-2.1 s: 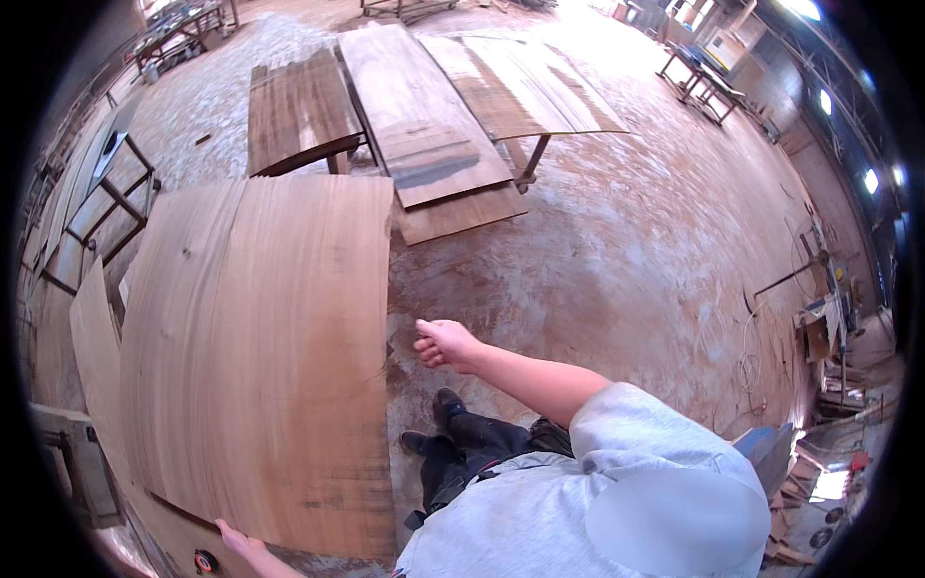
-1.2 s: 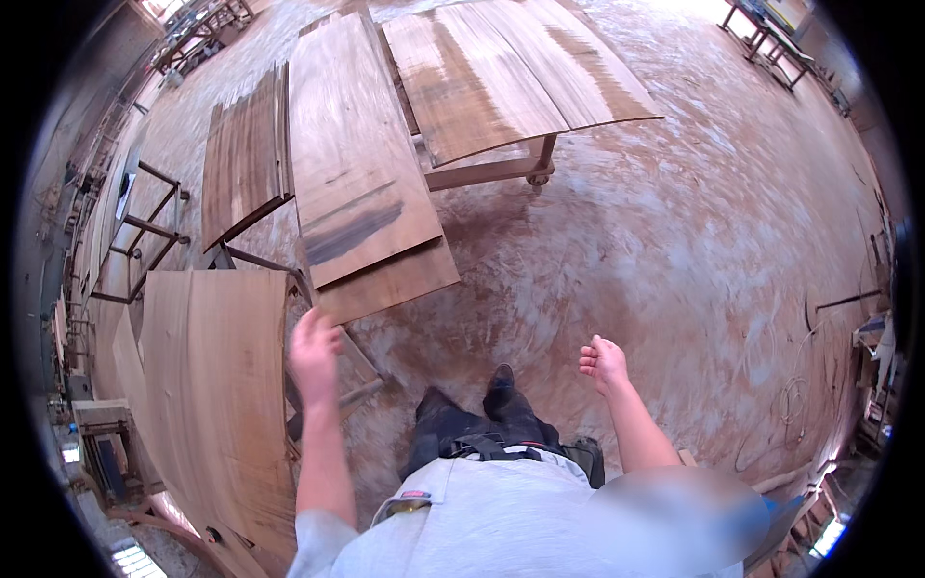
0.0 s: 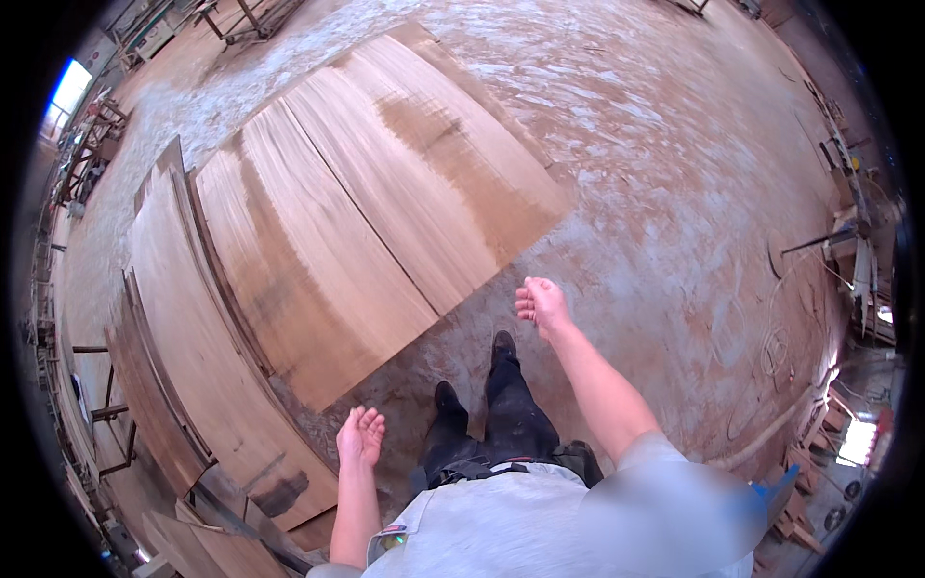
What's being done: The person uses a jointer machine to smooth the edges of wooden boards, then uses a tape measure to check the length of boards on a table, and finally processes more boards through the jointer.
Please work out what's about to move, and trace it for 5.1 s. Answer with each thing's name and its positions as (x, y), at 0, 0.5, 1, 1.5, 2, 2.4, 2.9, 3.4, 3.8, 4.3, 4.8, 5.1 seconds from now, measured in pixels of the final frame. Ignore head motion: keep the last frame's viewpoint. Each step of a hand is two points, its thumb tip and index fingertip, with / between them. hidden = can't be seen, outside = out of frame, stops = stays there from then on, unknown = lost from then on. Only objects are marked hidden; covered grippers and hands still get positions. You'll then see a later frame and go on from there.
wide wooden board with a brown stain: (419, 156) (423, 151) (505, 186) (621, 326) (680, 473) (668, 575) outside outside outside outside outside outside
left hand: (351, 409)/(362, 410) (408, 384)/(415, 385) (412, 251)/(425, 258) (509, 299)/(513, 288) (606, 448)/(619, 432) (655, 559)/(655, 551) outside outside outside outside outside outside
right hand: (528, 279)/(525, 286) (526, 223)/(515, 228) (649, 250)/(632, 247) (704, 434)/(691, 421) (661, 575)/(659, 562) outside outside outside outside outside outside outside

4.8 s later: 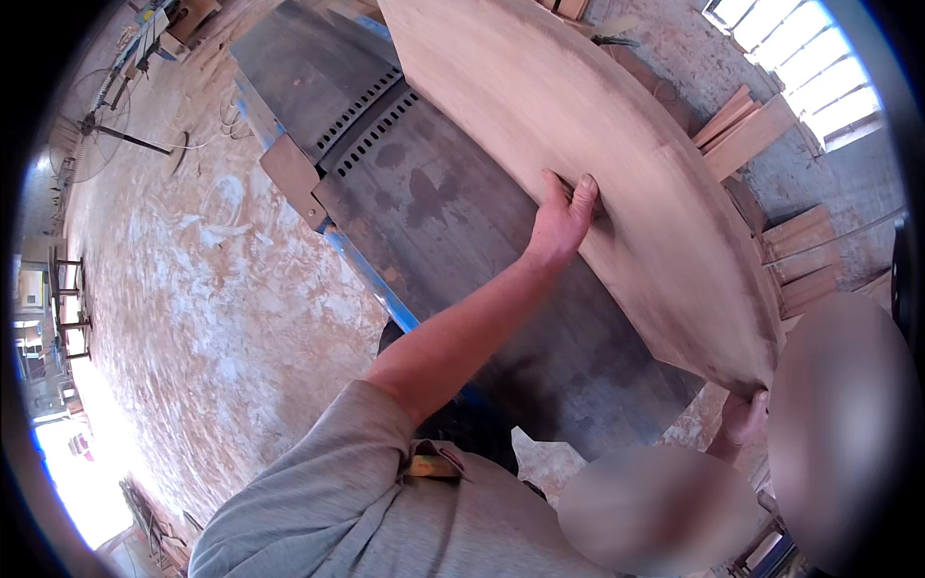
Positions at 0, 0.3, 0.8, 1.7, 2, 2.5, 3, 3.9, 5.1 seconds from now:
wide wooden board with a brown stain: (607, 166) (585, 137) (520, 84) (345, 14) (322, 8) (505, 79) (614, 188) (560, 111) (438, 29)
left hand: (590, 179)/(548, 175) (550, 138)/(516, 144) (443, 50)/(454, 73) (288, 13)/(307, 24) (303, 46)/(317, 55) (478, 89)/(472, 102) (637, 239)/(584, 213) (517, 103)/(493, 122) outside/(380, 22)
right hand: (762, 387)/(765, 368) (758, 364)/(758, 337) (687, 224)/(704, 213) outside outside (686, 237)/(699, 229) (759, 401)/(765, 390) (734, 310)/(745, 290) outside

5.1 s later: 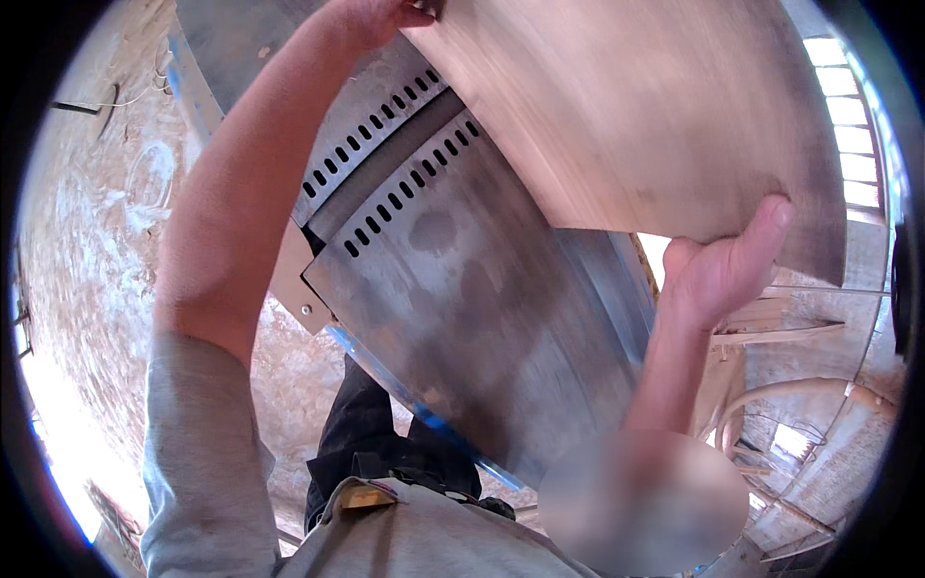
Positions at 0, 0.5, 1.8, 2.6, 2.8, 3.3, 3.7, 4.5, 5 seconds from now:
wide wooden board with a brown stain: (614, 87) (543, 7) (663, 209) (682, 266) (685, 233) (662, 153) (605, 63) outside outside
left hand: outside outside (669, 262)/(616, 215) (684, 315)/(619, 254) (660, 241)/(584, 195) outside/(519, 55) outside outside unknown
right hand: (785, 201)/(768, 158) outside (715, 407)/(723, 397) (727, 439)/(727, 424) (711, 404)/(724, 404) (777, 320)/(763, 265) (761, 125)/(732, 96) outside (283, 60)/(281, 14)

